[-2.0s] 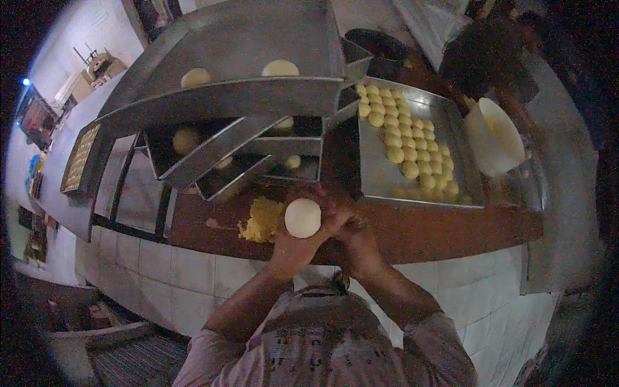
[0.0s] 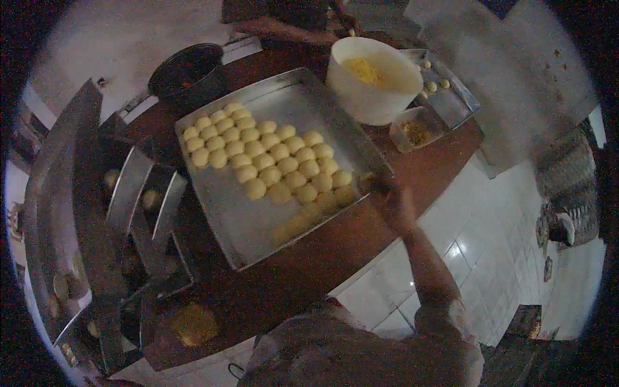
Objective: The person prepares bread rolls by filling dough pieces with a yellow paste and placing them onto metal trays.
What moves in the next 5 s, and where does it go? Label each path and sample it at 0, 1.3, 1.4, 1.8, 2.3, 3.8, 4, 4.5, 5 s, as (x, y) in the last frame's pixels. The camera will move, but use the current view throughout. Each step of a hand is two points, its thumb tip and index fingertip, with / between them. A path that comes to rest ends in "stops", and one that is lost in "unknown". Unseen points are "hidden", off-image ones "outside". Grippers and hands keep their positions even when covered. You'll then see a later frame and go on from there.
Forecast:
pale dough ball: hidden hidden hidden hidden (278, 243) (235, 273) (237, 279) (231, 292) (244, 298)
small yellow-brown sponge: hidden hidden (115, 226) (167, 247) hidden hidden hidden hidden hidden
right hand: (374, 195)/(373, 183) (137, 148)/(147, 128) (94, 205)/(98, 196) (220, 186)/(227, 179) (241, 257)/(238, 245) (243, 293)/(230, 276) (253, 287)/(238, 270) (243, 290)/(236, 274) (245, 291)/(236, 281)

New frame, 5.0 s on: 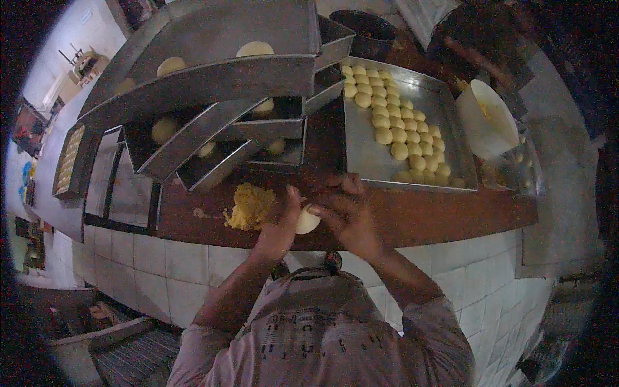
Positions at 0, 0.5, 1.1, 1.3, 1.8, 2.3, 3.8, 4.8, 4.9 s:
pale dough ball: (307, 220) (285, 223) (310, 206) (325, 107) (272, 14) stops
pale dough ball: hidden hidden hidden hidden hidden hidden (288, 259) (293, 203) (304, 195)
left hand: (300, 198)/(310, 198) (281, 169)/(304, 166) (320, 203)/(301, 160) (304, 166)/(254, 110) (199, 231)/(191, 221) (246, 249)/(206, 208) (290, 255)/(283, 227) (291, 205)/(289, 195) (302, 209)/(298, 195)
right hand: (318, 209)/(314, 197) (300, 230)/(293, 218) (310, 228)/(288, 201) (310, 124)/(291, 55) (286, 14)/outside (353, 230)/(356, 200) (308, 236)/(299, 223) (312, 207)/(310, 192) (314, 210)/(312, 191)

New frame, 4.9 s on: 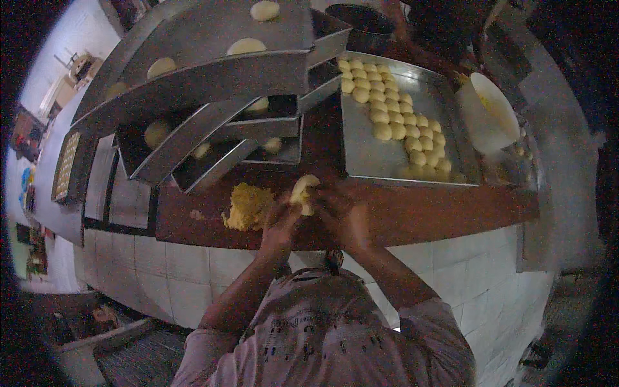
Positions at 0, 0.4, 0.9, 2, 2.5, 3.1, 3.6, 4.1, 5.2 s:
pale dough ball: (305, 194) (304, 193) (301, 209) (278, 220) (289, 204) (234, 96) (194, 32) (206, 30) (206, 30)
left hand: (303, 209)/(299, 194) (306, 214)/(299, 188) (301, 201)/(295, 187) (278, 187)/(291, 187) (320, 208)/(308, 190) (243, 219)/(232, 208) (226, 217)/(215, 214) (220, 219)/(210, 214) (228, 256)/(231, 252)
right hand: (316, 209)/(312, 191) (311, 206)/(312, 180) (315, 210)/(311, 196) (302, 230)/(299, 213) (315, 206)/(311, 193) (248, 115)/(218, 65) (204, 38)/(198, 22) outside (288, 216)/(277, 208)

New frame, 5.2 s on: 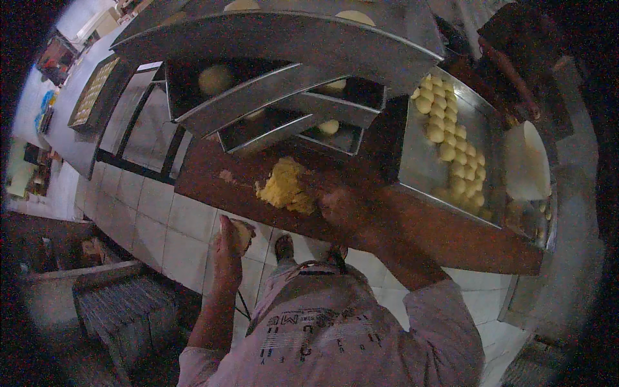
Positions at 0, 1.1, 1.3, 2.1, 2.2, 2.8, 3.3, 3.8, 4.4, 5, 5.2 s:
pale dough ball: (239, 235) (333, 184) (347, 197) (345, 221) (354, 212) (328, 220) (319, 196) (311, 206) (233, 7) (175, 27) (175, 27)
left hand: (243, 226)/(246, 221) (327, 208)/(327, 183) (340, 208)/(341, 184) (341, 197)/(333, 184) (343, 186)/(339, 186) (333, 181)/(330, 192) (351, 221)/(343, 182) (329, 203)/(315, 181) (261, 197)/(250, 191) (237, 220)/(231, 208) (262, 267)/(264, 254)
right hand: (317, 199)/(308, 187) (355, 209)/(357, 180) (349, 209)/(352, 179) (360, 217)/(359, 203) (366, 210)/(364, 197) (353, 223)/(349, 215) (346, 203)/(343, 191) (313, 230)/(287, 197) (238, 11)/outside (465, 284)/(480, 265) (359, 323)/(363, 320)

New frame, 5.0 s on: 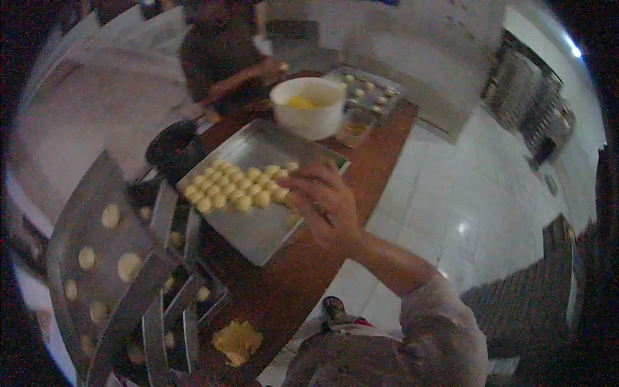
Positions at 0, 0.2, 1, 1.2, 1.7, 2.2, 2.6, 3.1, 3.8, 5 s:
empty metal baking tray: hidden (571, 272) (582, 293) (581, 288) hidden (579, 226) (502, 141) (440, 94) (426, 143) (426, 143)
left hand: (222, 358)/(212, 356) (259, 357)/(249, 351) (420, 323)/(418, 316) (453, 318)/(452, 311) (449, 315)/(448, 309) (416, 321)/(414, 314) (386, 331)/(382, 325) (387, 335)/(372, 334) (391, 315)/(386, 314) outside
right hand: (296, 204)/(282, 188) (381, 292)/(380, 288) (556, 321)/(562, 325) (558, 316)/(562, 319) unknown

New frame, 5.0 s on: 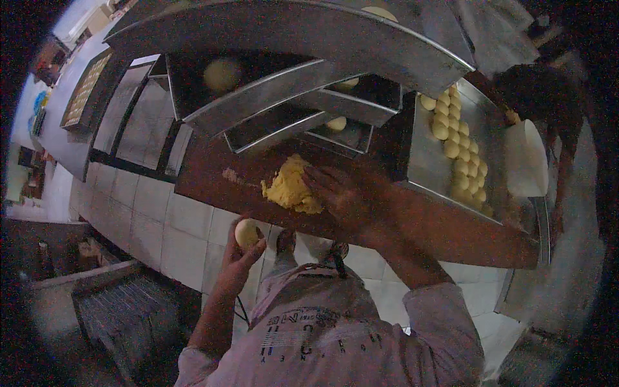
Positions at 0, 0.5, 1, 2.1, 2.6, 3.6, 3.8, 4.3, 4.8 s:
pale dough ball: (248, 234) (325, 186) (365, 190) (360, 209) (344, 213) (336, 213) (370, 221) outside outside
left hand: (257, 237)/(254, 225) (326, 184)/(323, 176) (361, 209)/(362, 174) (360, 203)/(354, 191) (347, 187)/(351, 191) (348, 215)/(337, 190) (338, 225)/(329, 194) (255, 182)/(247, 175) (262, 192)/(255, 198)
right hand: (323, 199)/(309, 182) (369, 192)/(359, 189) (375, 204)/(386, 177) (379, 208)/(376, 194) (360, 215)/(362, 200) (332, 240)/(317, 211) (377, 258)/(345, 220) outside outside

